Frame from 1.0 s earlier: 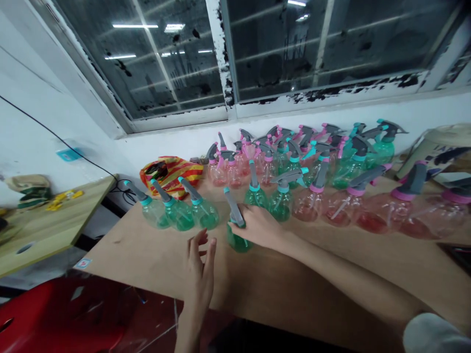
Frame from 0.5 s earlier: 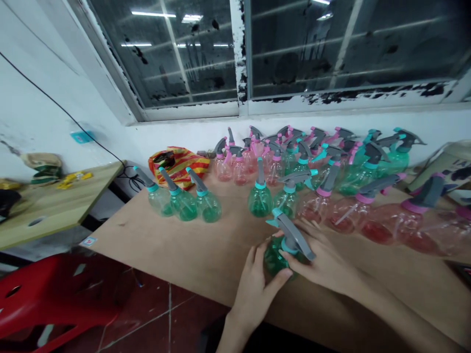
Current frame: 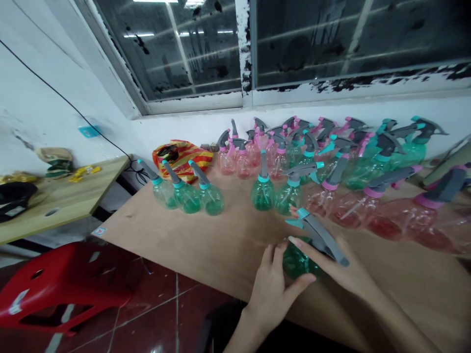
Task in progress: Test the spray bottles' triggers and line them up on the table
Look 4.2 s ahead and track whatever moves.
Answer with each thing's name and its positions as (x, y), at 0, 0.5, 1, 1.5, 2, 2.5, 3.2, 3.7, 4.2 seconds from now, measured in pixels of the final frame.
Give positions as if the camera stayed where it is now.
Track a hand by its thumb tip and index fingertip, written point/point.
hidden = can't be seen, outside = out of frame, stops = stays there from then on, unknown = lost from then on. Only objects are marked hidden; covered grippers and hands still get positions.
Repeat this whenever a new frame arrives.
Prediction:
green spray bottle: (305, 252) (321, 257) (323, 254) (321, 254) (322, 254) stops
left hand: (312, 278)/(292, 241) (281, 255)/(276, 234) (284, 258)/(279, 235) stops
right hand: (295, 238)/(292, 216) (317, 247)/(301, 227) (309, 236)/(307, 239) (307, 241)/(301, 218) (309, 239)/(300, 223) (311, 241)/(309, 240) (311, 243)/(305, 223) (311, 240)/(306, 227) (311, 242)/(305, 226)

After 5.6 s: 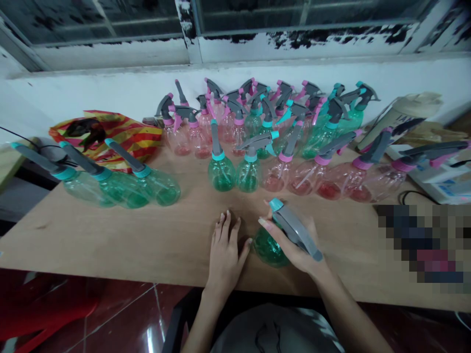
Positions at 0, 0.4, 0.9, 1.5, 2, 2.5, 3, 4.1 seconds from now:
green spray bottle: (277, 239) (277, 239) (276, 240) (279, 241) (280, 242) (281, 241) (206, 202) (188, 178)
left hand: (246, 239)/(241, 219) (247, 239)/(241, 219) (247, 238)/(241, 219) (248, 238)/(241, 219) (248, 239)/(241, 219) (243, 248)/(238, 227) (179, 241)/(179, 227) (197, 231)/(197, 221)
right hand: (264, 223)/(263, 222) (266, 228)/(258, 207) (268, 224)/(257, 210) (262, 236)/(260, 212) (265, 269)/(281, 192) (292, 264)/(298, 239) (204, 213)/(215, 197) (219, 173)/(226, 163)

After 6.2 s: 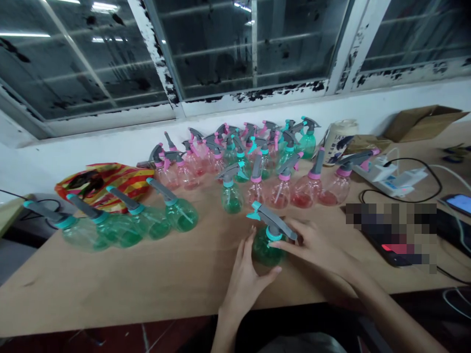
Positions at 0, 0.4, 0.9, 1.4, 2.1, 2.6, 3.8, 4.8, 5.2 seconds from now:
green spray bottle: (269, 240) (271, 237) (279, 239) (285, 233) stops
left hand: (274, 267)/(256, 230) (279, 262)/(259, 231) (287, 265)/(267, 232) (251, 257)/(240, 231) (252, 258)/(243, 235) stops
right hand: (272, 244)/(277, 239) (271, 245)/(268, 207) (264, 225)/(261, 214) (271, 221)/(268, 212) (271, 223)/(270, 215) (271, 224)/(268, 209) (273, 224)/(270, 211) (273, 222)/(270, 219) (273, 224)/(269, 212)

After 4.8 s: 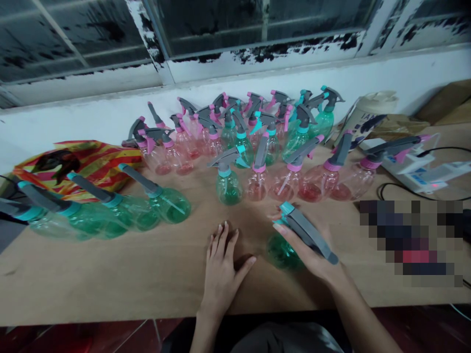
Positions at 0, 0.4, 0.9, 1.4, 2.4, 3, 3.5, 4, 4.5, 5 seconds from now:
green spray bottle: (288, 244) (289, 243) (289, 243) (286, 244) (285, 243) (282, 240) (283, 243) (283, 242) (251, 238) (207, 206)
left hand: (249, 256)/(239, 232) (250, 257)/(239, 232) (249, 256)/(239, 232) (250, 256)/(239, 232) (250, 257)/(239, 232) (250, 257)/(239, 232) (251, 258)/(239, 232) (251, 257)/(239, 233) (222, 262)/(219, 244) (205, 262)/(204, 248)
right hand: (276, 227)/(272, 222) (276, 230)/(272, 214) (277, 232)/(272, 215) (273, 229)/(268, 220) (273, 231)/(268, 219) (267, 224)/(265, 221) (263, 241)/(262, 214) (275, 256)/(286, 212) (252, 254)/(261, 231) (198, 214)/(215, 199)

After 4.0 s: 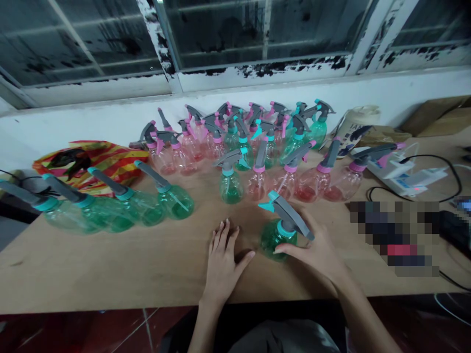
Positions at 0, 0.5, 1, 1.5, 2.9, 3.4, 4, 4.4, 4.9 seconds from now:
green spray bottle: (280, 233) (251, 231) (211, 202) (207, 194) (203, 190) stops
pale green spray bottle: (230, 182) (230, 182) (230, 182) (230, 182) (219, 163) (248, 196) (277, 227) (279, 231) (282, 231)
left hand: (250, 251)/(239, 229) (223, 253)/(221, 237) (208, 253)/(207, 241) (210, 254)/(209, 241) (210, 253)/(209, 241) (217, 253)/(213, 237) (272, 251)/(261, 219) (275, 250)/(265, 225) (285, 251)/(264, 225)
right hand: (273, 244)/(283, 206) (252, 243)/(260, 223) (203, 209)/(218, 196) (197, 199)/(211, 186) (208, 155)/(221, 150) (246, 195)/(250, 187) (291, 239)/(274, 223) (288, 246)/(274, 224) (276, 241)/(289, 203)

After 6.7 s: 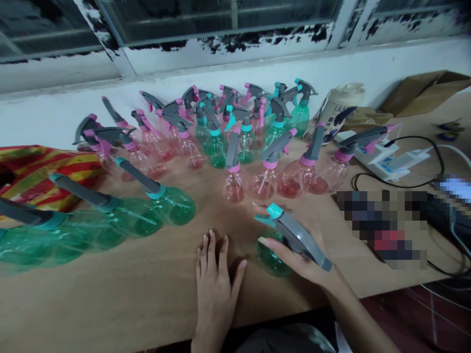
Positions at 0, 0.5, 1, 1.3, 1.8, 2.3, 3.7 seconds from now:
right hand: (263, 241)/(259, 222) (266, 236)/(255, 220) (263, 238)/(260, 230) (263, 243)/(259, 211) (266, 238)/(254, 216) (264, 239)/(259, 225) (268, 241)/(255, 220)

